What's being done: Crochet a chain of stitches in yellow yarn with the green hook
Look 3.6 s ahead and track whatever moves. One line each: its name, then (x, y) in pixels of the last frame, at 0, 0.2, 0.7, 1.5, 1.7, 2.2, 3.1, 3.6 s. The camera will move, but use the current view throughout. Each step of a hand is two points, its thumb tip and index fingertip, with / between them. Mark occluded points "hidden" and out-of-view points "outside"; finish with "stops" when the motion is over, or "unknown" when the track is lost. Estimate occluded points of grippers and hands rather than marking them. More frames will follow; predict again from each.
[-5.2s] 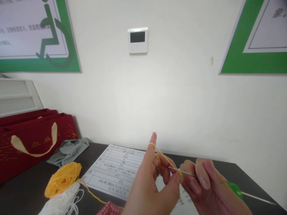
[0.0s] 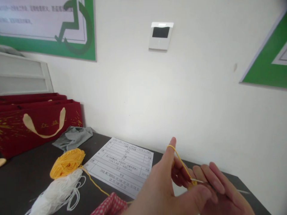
green-handled crochet hook: hidden (262, 197) outside (221, 193) outside outside outside outside
long yellow yarn strand: (184, 166) (185, 165) (188, 172) (179, 159) (181, 163) (188, 201) outside outside
left hand: (202, 188)/(176, 138) (196, 181)/(175, 137) (199, 182)/(171, 136) (191, 159)/(169, 131) (177, 146)/(163, 124) (177, 188)/(169, 167) outside outside

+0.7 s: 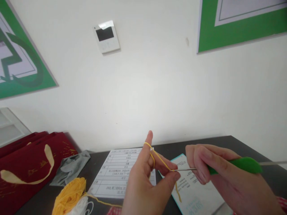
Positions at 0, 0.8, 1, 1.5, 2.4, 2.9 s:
green-handled crochet hook: (238, 166) (194, 169) (218, 180) (264, 191) (275, 205) outside
long yellow yarn strand: (164, 162) (156, 152) (160, 155) (187, 182) outside outside
left hand: (176, 167)/(149, 132) (165, 148)/(147, 127) (149, 142)/(137, 124) (170, 176)/(162, 158) outside outside
right hand: (200, 146)/(209, 186) (165, 166)/(164, 186) (190, 169)/(185, 187) (240, 180)/(235, 185) (266, 202)/(247, 194) (270, 213)/(247, 206)

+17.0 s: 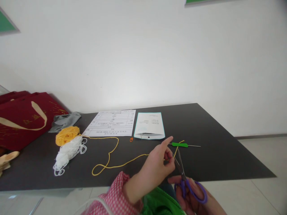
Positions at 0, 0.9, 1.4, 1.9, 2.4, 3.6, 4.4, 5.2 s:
green-handled crochet hook: (180, 145) (180, 145) (180, 145) (180, 145) (180, 145) (180, 145) (180, 145) (168, 153)
purple-handled scissors: (187, 180) (185, 180) (182, 183) (179, 187) (182, 188) (174, 186) (196, 145) (190, 139)
long yellow yarn strand: (128, 163) (127, 165) (127, 165) (125, 166) (123, 166) (122, 167) (115, 168) (128, 166)
short yellow yarn piece: hidden hidden hidden hidden hidden hidden (168, 161) (175, 155)
left hand: (171, 163)/(172, 139) (182, 211)/(184, 204) (174, 206)/(174, 195) (169, 168)/(168, 149) (168, 157)/(172, 156) (160, 166)/(166, 172) (144, 159)/(150, 153) (170, 163)/(170, 164)
right hand: (187, 178)/(172, 187) (184, 179)/(176, 182) unknown

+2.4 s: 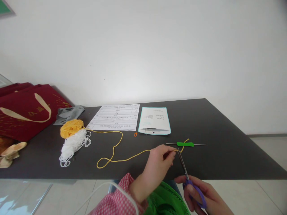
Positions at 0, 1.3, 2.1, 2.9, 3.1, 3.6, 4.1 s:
green-handled crochet hook: (186, 144) (186, 144) (186, 144) (180, 147) (192, 124) (183, 122) (183, 122)
purple-handled scissors: (190, 183) (183, 182) (205, 140) (198, 135) stops
long yellow yarn strand: (128, 159) (127, 160) (119, 160) (132, 158) (131, 158) (136, 155) (118, 153)
short yellow yarn piece: hidden hidden (174, 156) (181, 150) (180, 152) (131, 131) (138, 136)
left hand: (175, 152)/(179, 151) (167, 160)/(173, 167) (149, 153)/(155, 147) (176, 158)/(176, 158) (177, 162)/(177, 153) (134, 127)/(130, 119) (137, 152)/(135, 133)
right hand: (183, 182)/(173, 185) (180, 184)/(171, 190) (202, 140)/(208, 143) (188, 149)/(183, 142) (194, 128)/(191, 123) (173, 132)/(171, 130) (140, 140)/(141, 138)

